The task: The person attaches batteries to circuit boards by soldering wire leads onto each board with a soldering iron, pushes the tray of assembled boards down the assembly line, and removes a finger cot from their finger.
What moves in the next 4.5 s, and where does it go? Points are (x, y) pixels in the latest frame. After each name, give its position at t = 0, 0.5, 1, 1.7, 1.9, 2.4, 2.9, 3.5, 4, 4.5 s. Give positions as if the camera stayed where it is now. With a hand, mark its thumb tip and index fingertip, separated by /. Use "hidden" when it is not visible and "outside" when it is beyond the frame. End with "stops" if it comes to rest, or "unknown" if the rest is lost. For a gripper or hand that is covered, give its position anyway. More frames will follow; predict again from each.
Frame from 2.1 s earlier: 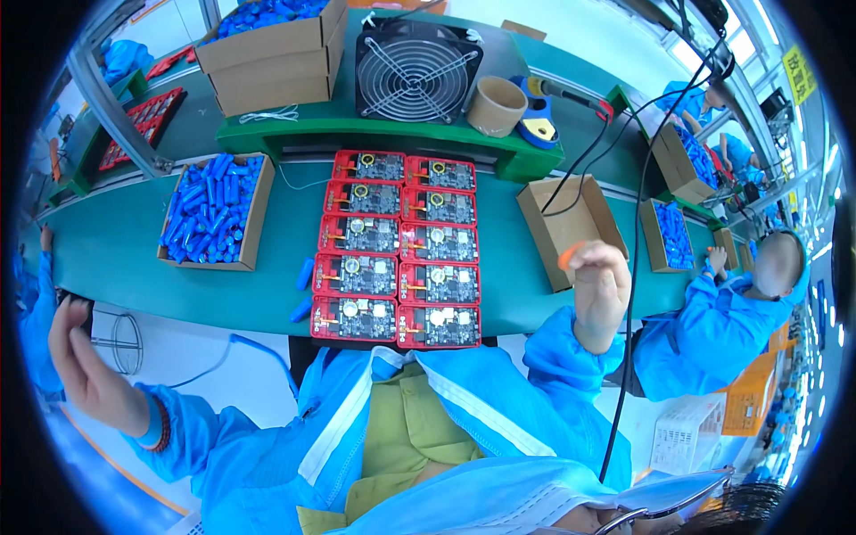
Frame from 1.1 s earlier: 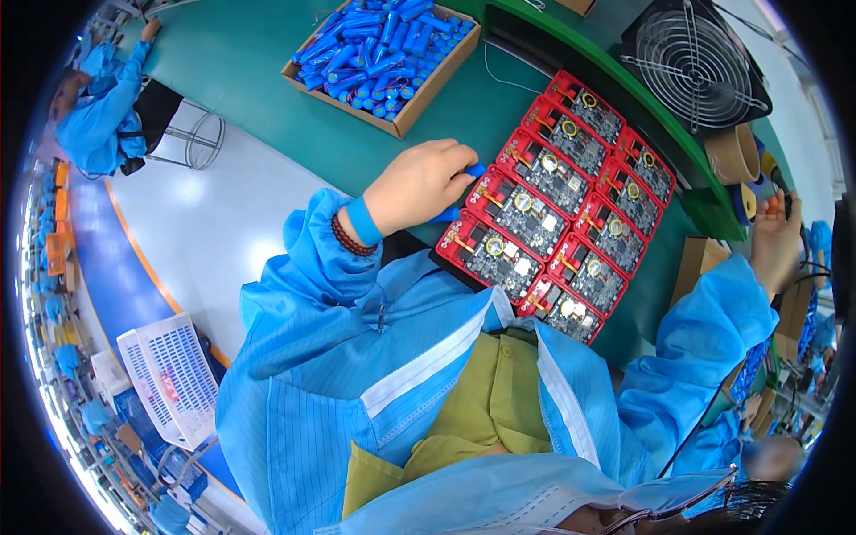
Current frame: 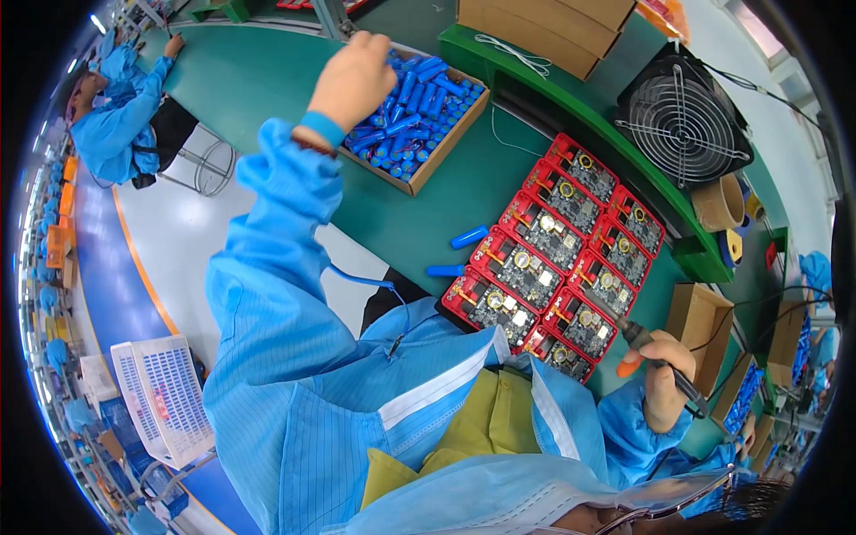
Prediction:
soldering iron: (645, 344) (634, 290) (636, 320) (656, 343) (666, 350) (674, 360) (690, 389) (723, 374) (675, 347) (657, 313)
blue cylindrical battery: (393, 62) (551, 266) (571, 306) hidden hidden hidden hidden (486, 264) (465, 262) (487, 217)
left hand: (384, 67)/(388, 49) (546, 255)/(553, 248) (571, 290)/(572, 286) (579, 304)/(583, 305) (585, 304)/(590, 307) (590, 319)/(595, 317) (603, 337)/(608, 335) (509, 213)/(514, 217) (493, 213)/(496, 214) (515, 195)/(511, 192)
right hand: (669, 374)/(647, 354) (588, 312)/(608, 277) (585, 308)/(601, 286) (586, 320)/(606, 307) (592, 323)/(614, 314) (604, 333)/(622, 328) (617, 366)/(632, 361) (705, 365)/(721, 357) (653, 343)/(671, 332) (682, 351)/(670, 319)

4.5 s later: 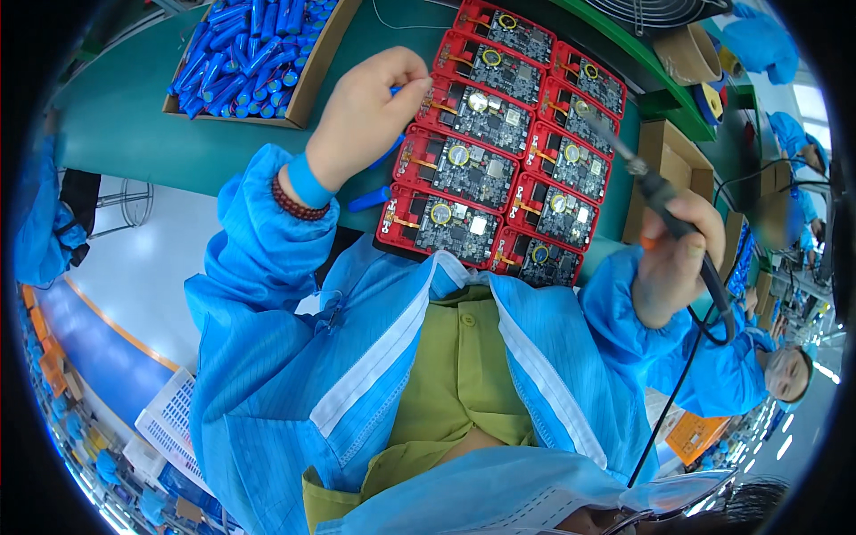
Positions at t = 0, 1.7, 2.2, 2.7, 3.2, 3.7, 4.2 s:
soldering iron: (665, 205) (560, 126) (555, 123) (550, 125) (575, 121) (671, 193) (682, 216)
blue cylindrical battery: (397, 120) hidden hidden hidden hidden hidden (421, 100)
left hand: (423, 83)/(417, 81) (443, 83)/(440, 80) (446, 87)/(442, 85) (446, 86)/(442, 84) (446, 88)/(442, 84) (442, 87)/(441, 85) outside
right hand: (697, 246)/(670, 201) (567, 133)/(554, 121) (559, 126)/(548, 117) (549, 130)/(540, 120) (590, 136)/(574, 118) (707, 235)/(676, 192) (712, 248)/(686, 207)

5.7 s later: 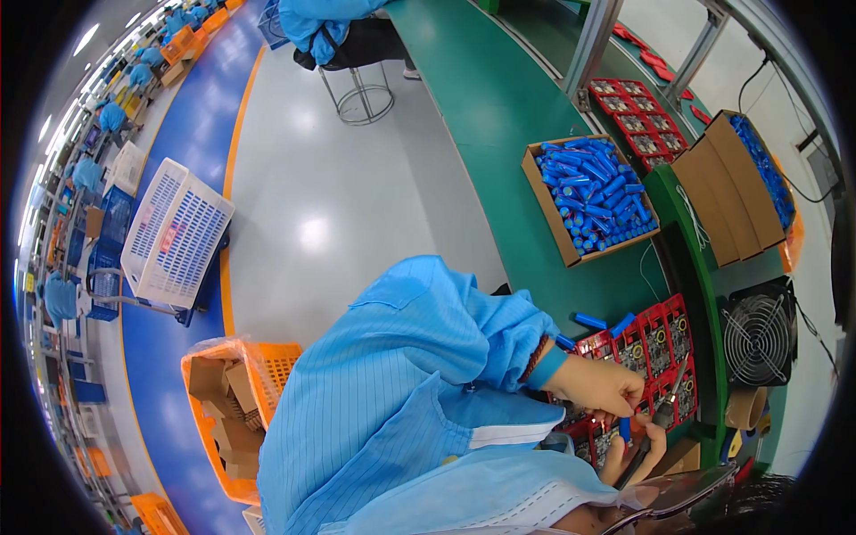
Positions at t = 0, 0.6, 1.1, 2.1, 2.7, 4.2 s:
soldering iron: (655, 428) (638, 453) (647, 441) (644, 445) (640, 458) (692, 377)
blue cylindrical battery: (625, 427) (620, 424) (592, 434) hidden hidden hidden
left hand: (628, 418)/(628, 414) (627, 410)/(628, 406) (624, 425)/(619, 424) (620, 431)/(625, 428) (619, 442)/(627, 444) (658, 319)/(658, 314)
right hand: (624, 440)/(651, 423) (626, 436)/(641, 424) (623, 436)/(649, 428) (623, 442)/(644, 437) (615, 467)/(638, 452) (698, 368)/(688, 364)

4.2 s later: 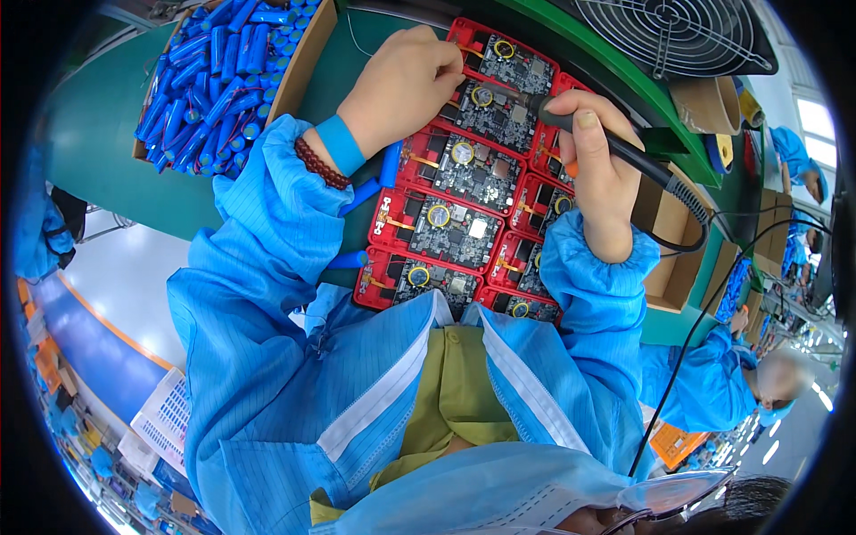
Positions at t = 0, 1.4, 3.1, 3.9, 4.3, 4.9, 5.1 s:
soldering iron: (578, 124) (557, 118) (662, 300) (615, 307) (584, 247) (586, 260) (603, 256)
blue cylindrical battery: hidden hidden hidden (199, 43) (498, 235) (532, 268) (526, 280)
left hand: (455, 73)/(449, 67) (455, 75)/(453, 68) (256, 29)/(241, 21) (207, 56)/(197, 37) (494, 235)/(494, 210) (518, 253)/(530, 245) (526, 246)/(526, 239)
right hand: (575, 108)/(553, 106) (563, 110)/(542, 104) (682, 341)/(662, 280) (603, 338)/(598, 292) (522, 282)/(568, 237) (548, 278)/(580, 235) (550, 272)/(597, 235)

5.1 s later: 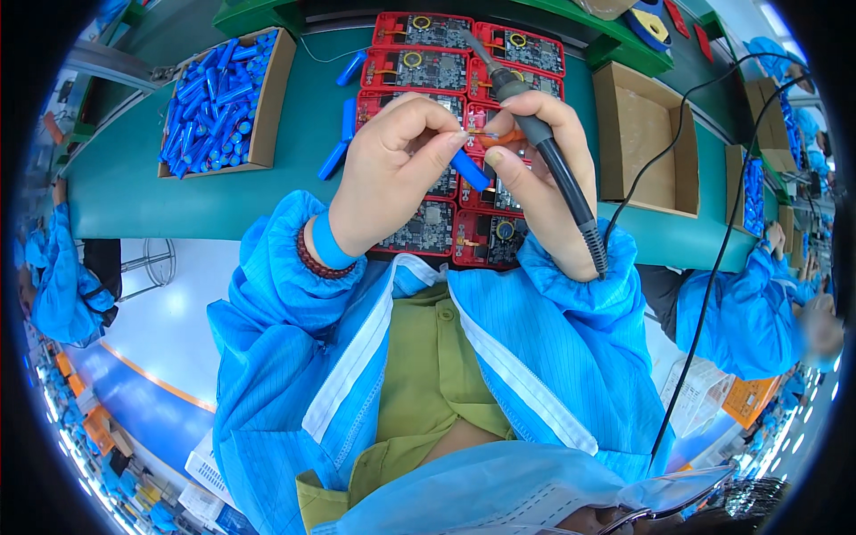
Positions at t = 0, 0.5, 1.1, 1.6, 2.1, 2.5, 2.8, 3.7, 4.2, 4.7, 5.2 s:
soldering iron: (530, 123) (528, 145) (518, 149) (677, 130) (687, 127) (493, 12) (476, 12) stops
blue cylindrical battery: (468, 169) (449, 223) (473, 204) (376, 110) hidden hidden hidden hidden hidden hidden hidden
left hand: (458, 140)/(457, 135) (482, 177)/(487, 182) (486, 160)/(483, 153) (375, 54)/(372, 58) (371, 16)/(366, 19) (399, 14)/(393, 14) (402, 15)/(397, 19) stops
right hand: (489, 157)/(509, 103) (510, 174)/(513, 145) (502, 167)/(503, 145) (655, 138)/(663, 116) (701, 128)/(684, 108) outside/(472, 7) outside/(460, 7) (463, 6)/(456, 14) unknown

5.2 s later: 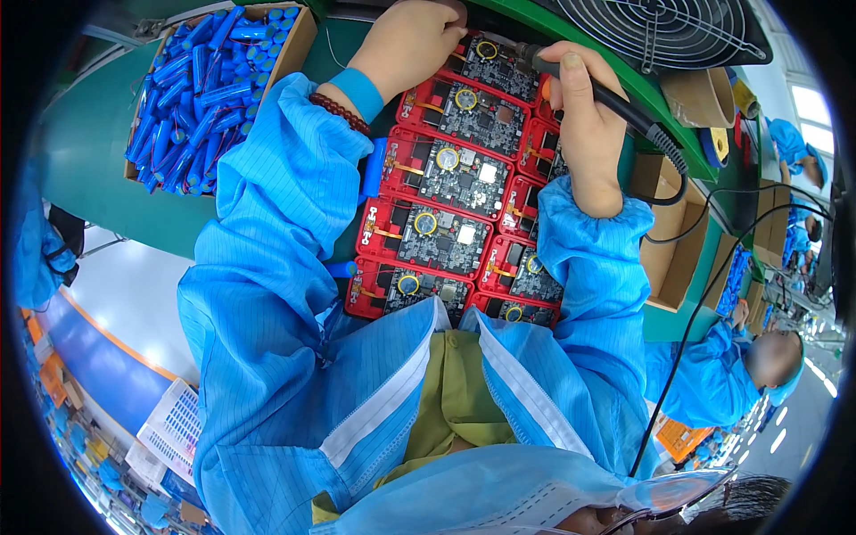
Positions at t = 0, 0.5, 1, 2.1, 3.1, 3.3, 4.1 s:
soldering iron: (562, 71) (604, 108) (690, 288) (584, 274) (606, 297) (604, 302) (610, 299)
blue cylindrical battery: hidden hidden hidden (539, 282) (535, 331) (531, 329) hidden
left hand: (457, 27)/(451, 25) (460, 29)/(452, 24) (430, 49)/(434, 32) (533, 270)/(535, 260) (561, 281)/(562, 284) (569, 282)/(571, 284) (578, 296)/(580, 291)
right hand: (561, 58)/(543, 56) (600, 101)/(588, 90) (714, 338)/(695, 279) (539, 291)/(573, 267) (579, 295)/(604, 296) (582, 300)/(603, 302) (585, 302)/(613, 302)

